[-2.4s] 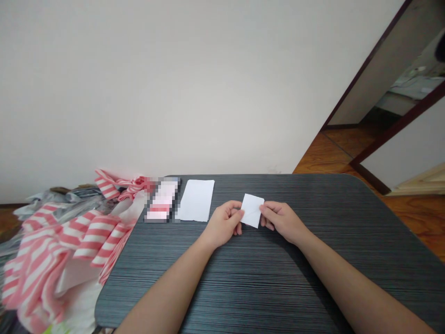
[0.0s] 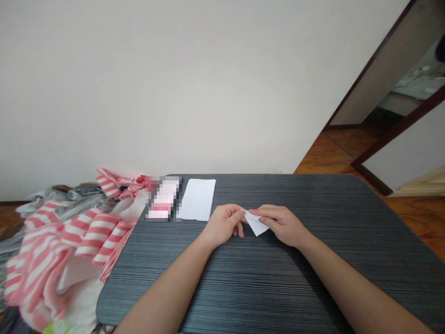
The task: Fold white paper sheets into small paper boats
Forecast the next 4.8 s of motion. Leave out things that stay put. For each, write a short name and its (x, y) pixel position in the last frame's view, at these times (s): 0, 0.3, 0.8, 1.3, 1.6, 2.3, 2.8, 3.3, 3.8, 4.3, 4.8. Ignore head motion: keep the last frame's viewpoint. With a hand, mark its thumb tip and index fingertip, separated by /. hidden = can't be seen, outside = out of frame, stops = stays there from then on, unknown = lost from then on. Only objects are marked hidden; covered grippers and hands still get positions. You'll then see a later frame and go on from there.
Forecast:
right hand: (260, 218)/(248, 213) (259, 220)/(247, 213) (258, 221)/(247, 213) (258, 216)/(252, 214) (258, 215)/(252, 215) (259, 214)/(253, 215) (259, 214)/(255, 218) (257, 215)/(253, 219) (256, 216)/(254, 223) (259, 213)/(258, 221) (260, 211)/(262, 221)

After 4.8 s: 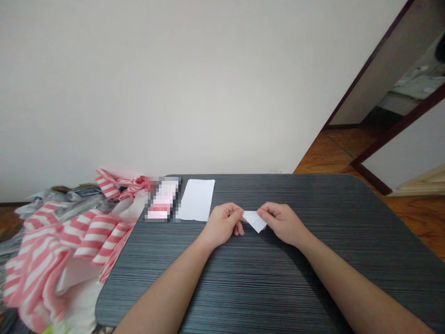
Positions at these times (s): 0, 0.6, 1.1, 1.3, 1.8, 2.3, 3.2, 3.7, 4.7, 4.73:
folded white paper: (255, 220) (255, 219) (254, 217) (254, 217) (253, 218) (255, 221) (249, 229) (251, 224) (252, 219) (252, 220)
left hand: (244, 210)/(245, 219) (244, 209)/(246, 218) (241, 206)/(244, 215) (245, 209)/(250, 207) (244, 210)/(249, 210) (246, 213)/(248, 216) (245, 212)/(245, 223) (248, 214)/(248, 221) (249, 218)/(248, 221) (249, 218)/(248, 221)
right hand: (260, 211)/(262, 221) (260, 211)/(263, 222) (262, 210)/(263, 220) (262, 209)/(261, 218) (259, 213)/(252, 212) (259, 215)/(256, 216) (257, 220)/(257, 227) (259, 217)/(258, 223) stops

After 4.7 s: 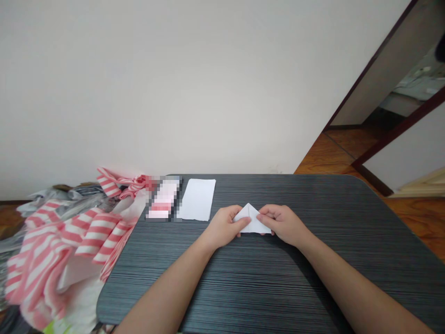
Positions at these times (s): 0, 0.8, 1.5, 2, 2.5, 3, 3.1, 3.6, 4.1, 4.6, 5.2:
left hand: (250, 219)/(248, 222) (247, 213)/(246, 217) (248, 214)/(247, 219) (251, 218)/(249, 222) (255, 231)/(248, 200) (248, 216)/(250, 215) (248, 216)/(250, 216) (251, 220)/(251, 220) (250, 220)/(251, 221) (251, 222)/(251, 224) (251, 223)/(252, 226)
right hand: (258, 217)/(258, 223) (257, 229)/(253, 214) (259, 223)/(256, 226) (260, 220)/(258, 224) (264, 211)/(261, 214) (264, 211)/(261, 214) (264, 210)/(261, 211) (261, 212)/(257, 209) (257, 222)/(253, 216) (256, 223)/(257, 226) (255, 223)/(258, 229)

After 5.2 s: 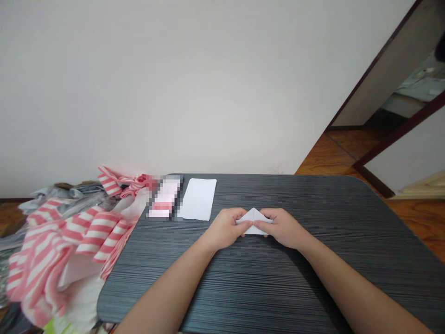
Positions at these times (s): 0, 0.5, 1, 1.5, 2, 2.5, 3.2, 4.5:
folded white paper: (254, 221) (253, 219) (251, 216) (252, 217) (253, 214) (254, 213) (253, 211) (257, 215)
left hand: (252, 224)/(252, 226) (250, 220)/(251, 221) (249, 217)/(249, 218) (250, 218)/(249, 219) (247, 213)/(248, 213) (247, 211)/(247, 210) (241, 207)/(243, 207) (247, 215)/(247, 204)
right hand: (255, 223)/(258, 230) (259, 220)/(263, 228) (260, 216)/(264, 227) (259, 219)/(261, 227) (262, 215)/(265, 226) (263, 214)/(266, 225) (265, 211)/(267, 222) (265, 215)/(261, 215)

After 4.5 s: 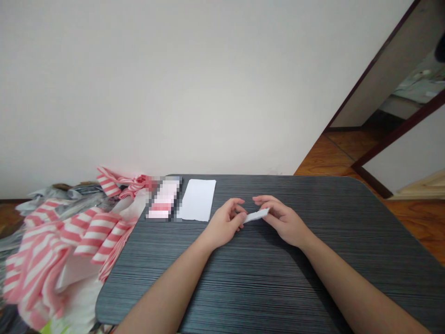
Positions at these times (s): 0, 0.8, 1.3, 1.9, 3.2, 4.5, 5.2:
left hand: (246, 215)/(246, 204) (246, 214)/(246, 216) (247, 215)/(247, 219) (247, 216)/(246, 219) (245, 212)/(244, 216) (252, 224)/(253, 211) (248, 217)/(248, 212)
right hand: (264, 215)/(260, 215) (262, 216)/(255, 204) (260, 219)/(254, 211) (260, 218)/(254, 211) (261, 227)/(251, 220) (263, 213)/(260, 216) (263, 212)/(261, 213)

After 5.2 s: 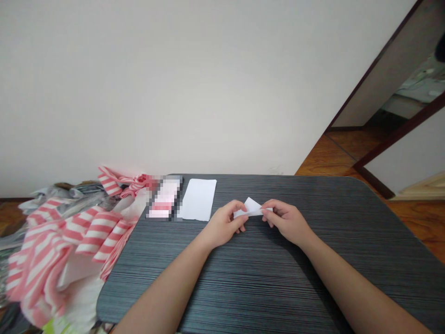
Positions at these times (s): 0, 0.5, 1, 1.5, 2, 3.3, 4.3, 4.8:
left hand: (248, 217)/(248, 211) (248, 218)/(249, 221) (248, 218)/(249, 220) (246, 217)/(244, 204) (245, 213)/(248, 220) (249, 218)/(252, 221) (249, 218)/(248, 218) (250, 218)/(249, 218)
right hand: (264, 212)/(261, 213) (264, 211)/(261, 214) (264, 210)/(262, 212) (263, 211)/(261, 206) (263, 211)/(260, 208) (260, 217)/(254, 210) (259, 214)/(258, 221) (261, 213)/(261, 222)

